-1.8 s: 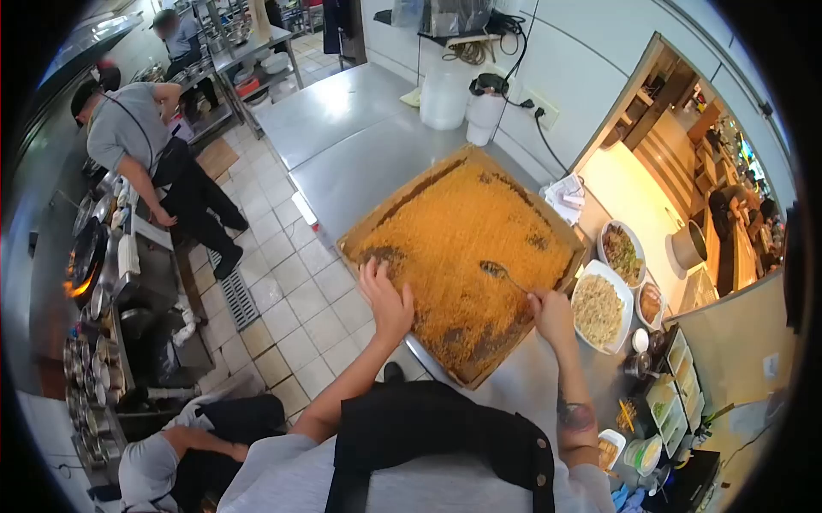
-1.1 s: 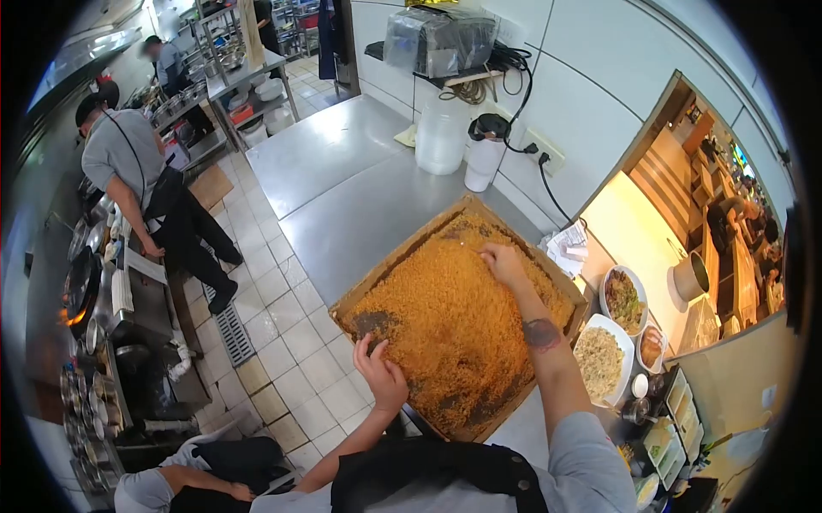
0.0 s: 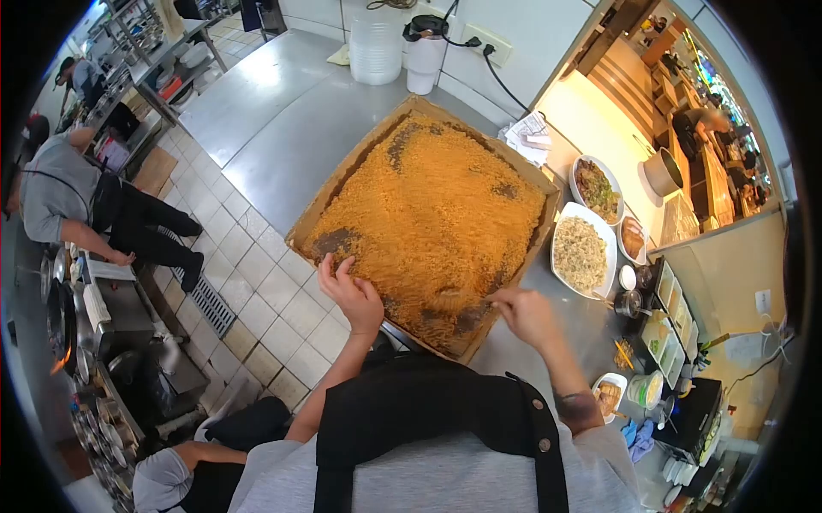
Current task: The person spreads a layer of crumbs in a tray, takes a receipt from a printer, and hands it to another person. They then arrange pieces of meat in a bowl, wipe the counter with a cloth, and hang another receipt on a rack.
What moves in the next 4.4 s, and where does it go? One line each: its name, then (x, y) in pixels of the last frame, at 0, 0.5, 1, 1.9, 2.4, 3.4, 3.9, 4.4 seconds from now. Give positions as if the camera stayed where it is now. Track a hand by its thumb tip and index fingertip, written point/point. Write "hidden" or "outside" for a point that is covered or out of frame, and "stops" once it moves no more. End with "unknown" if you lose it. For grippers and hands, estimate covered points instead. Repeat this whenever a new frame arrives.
metal spoon: (467, 298) (482, 230) (444, 207) (429, 210) (472, 163) (373, 256) (422, 177) (453, 140)
right hand: (499, 303)/(497, 300) (502, 242)/(503, 239) (462, 228)/(464, 228) (432, 231)/(430, 230) (486, 173)/(488, 173) (403, 267)/(406, 261) (447, 196)/(445, 192) (467, 147)/(471, 149)

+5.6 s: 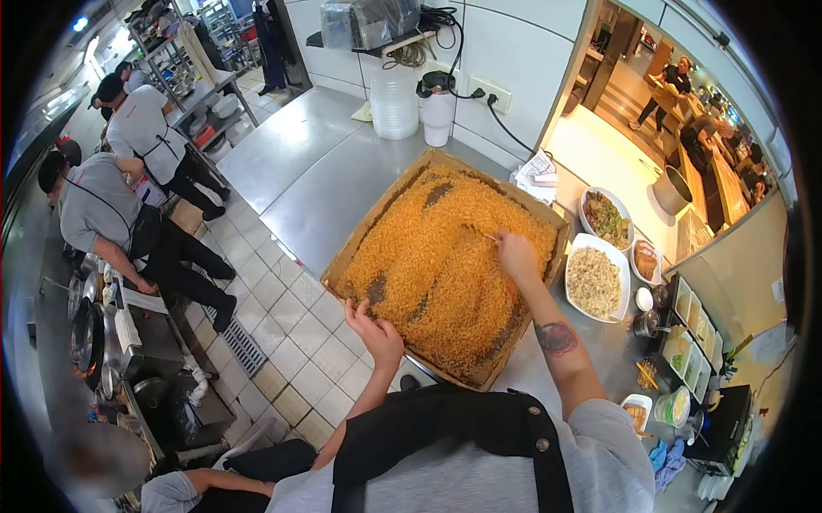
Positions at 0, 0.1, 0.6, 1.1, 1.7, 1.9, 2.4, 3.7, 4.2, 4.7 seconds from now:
metal spoon: (479, 231) (492, 227) (507, 235) (478, 315) (497, 268) (510, 244) (530, 253) (537, 244) (536, 270) (551, 241)
right hand: (498, 242)/(503, 243) (510, 236)/(512, 235) (519, 254)/(520, 255) (500, 330)/(501, 330) (516, 283)/(518, 282) (531, 256)/(531, 256) (541, 271)/(542, 269) (553, 257)/(555, 258) (550, 297)/(548, 291) (570, 239)/(571, 241)

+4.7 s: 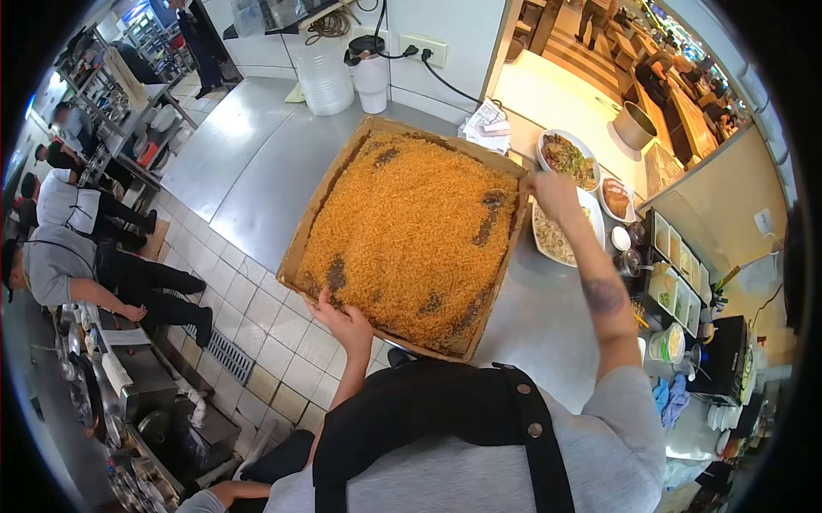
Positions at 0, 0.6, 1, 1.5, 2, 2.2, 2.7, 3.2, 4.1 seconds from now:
metal spoon: (511, 192) (512, 195) (497, 192) (478, 266) (477, 253) (468, 249) (460, 250) (447, 192) (479, 220)
right hand: (532, 187)/(533, 189) (518, 160)/(521, 162) (517, 160)/(517, 162) (500, 231)/(499, 233) (505, 220)/(504, 223) (499, 227)/(500, 229) (492, 237)/(493, 238) (475, 191)/(476, 192) (493, 237)/(494, 240)

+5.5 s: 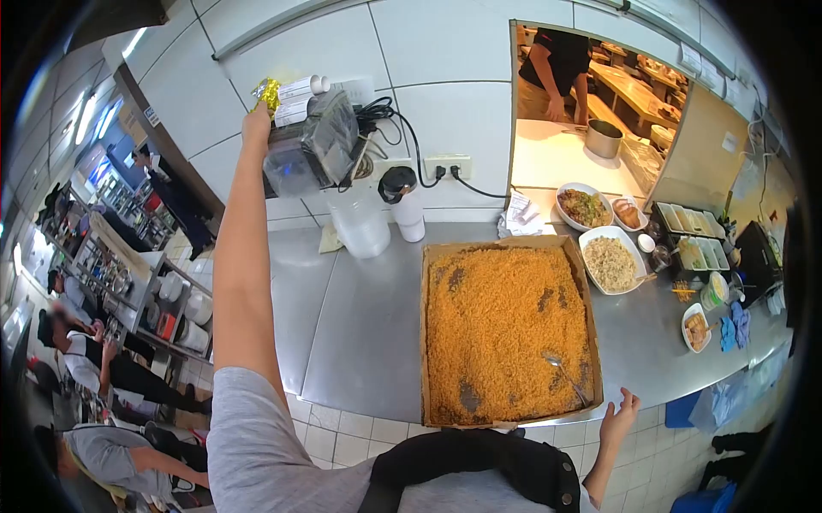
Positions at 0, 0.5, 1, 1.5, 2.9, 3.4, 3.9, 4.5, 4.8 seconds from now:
white paper receipt: (295, 92) (297, 99) (328, 192) (492, 413) (600, 18) (635, 31) (666, 45) hidden hidden
white paper receipt: (293, 105) (293, 108) (287, 192) (441, 380) hidden hidden (349, 482) (511, 356) hidden
white paper receipt: (290, 113) (289, 113) (274, 202) (439, 409) hidden hidden (373, 499) (615, 399) (657, 430)
left hand: (262, 101)/(270, 114) (269, 108)/(275, 114) (300, 215)/(303, 213) (458, 428)/(482, 395) (408, 468)/(411, 473) (397, 476)/(399, 483) (391, 484)/(391, 488) (617, 411)/(613, 393) (682, 405)/(680, 408)
right hand: (612, 406)/(623, 389) (619, 390)/(617, 392) (543, 358)/(547, 343) (495, 397)/(481, 395) (612, 15)/(615, 17) (646, 26)/(647, 30) (674, 55)/(670, 55) (645, 399)/(639, 394) (670, 433)/(664, 431)

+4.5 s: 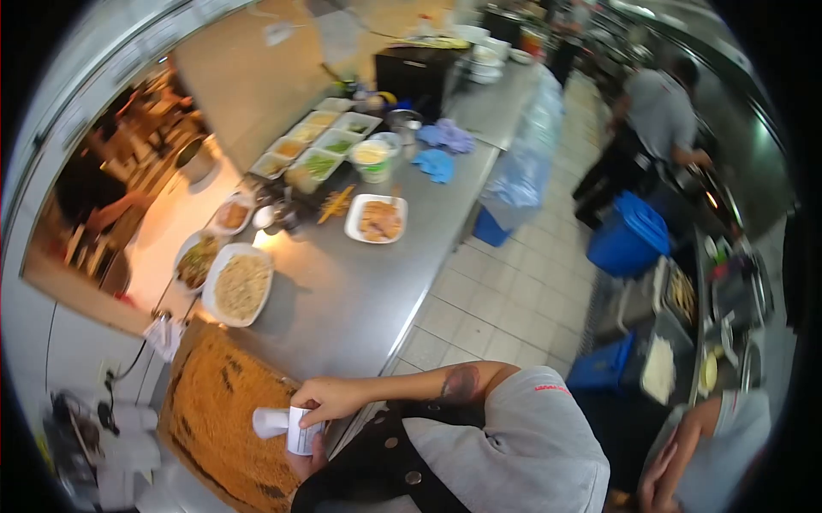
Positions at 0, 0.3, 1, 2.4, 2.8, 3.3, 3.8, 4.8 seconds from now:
white paper receipt: (272, 422) hidden hidden (503, 360) (503, 360) (503, 363) (496, 351) (455, 287)
white paper receipt: (303, 431) (385, 403) (546, 306) (367, 324) (354, 326) (302, 320) (347, 322) (458, 343)
left hand: (318, 434)/(304, 420) (357, 382)/(375, 370) (542, 305)/(542, 306) (359, 318)/(356, 316) (347, 320)/(344, 317) (311, 325)/(298, 324) (350, 318)/(338, 317) (459, 344)/(459, 332)
right hand: (305, 426)/(300, 422) (392, 401)/(390, 396) (555, 296)/(549, 295) (484, 419)/(487, 411) (486, 400)/(488, 398) (485, 376)/(495, 374) (482, 356)/(488, 360) (468, 310)/(454, 297)

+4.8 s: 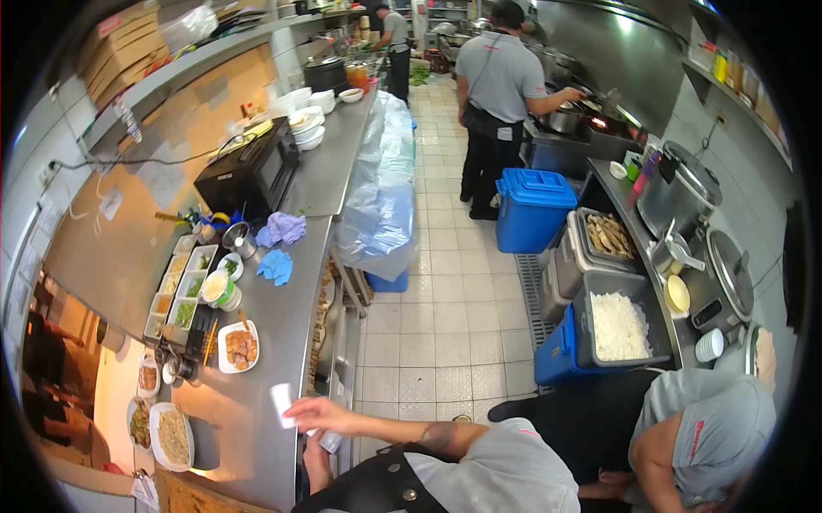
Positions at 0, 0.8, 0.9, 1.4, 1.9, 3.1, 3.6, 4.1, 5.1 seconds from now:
white paper receipt: (284, 405) (267, 443) (278, 444) (295, 447) (300, 450) (292, 476) outside outside hidden
white paper receipt: (330, 441) (286, 455) (300, 450) (325, 460) (331, 462) (318, 492) outside outside hidden
left hand: (330, 443)/(328, 430) (273, 450)/(271, 444) (285, 453)/(286, 451) (309, 457)/(312, 462) (312, 462)/(316, 460) (291, 490)/(302, 491) outside outside unknown
right hand: (298, 423)/(285, 415) (284, 432)/(280, 425) (279, 438)/(271, 421) (303, 453)/(295, 446) (282, 436)/(281, 433) (271, 472)/(269, 470) outside outside unknown

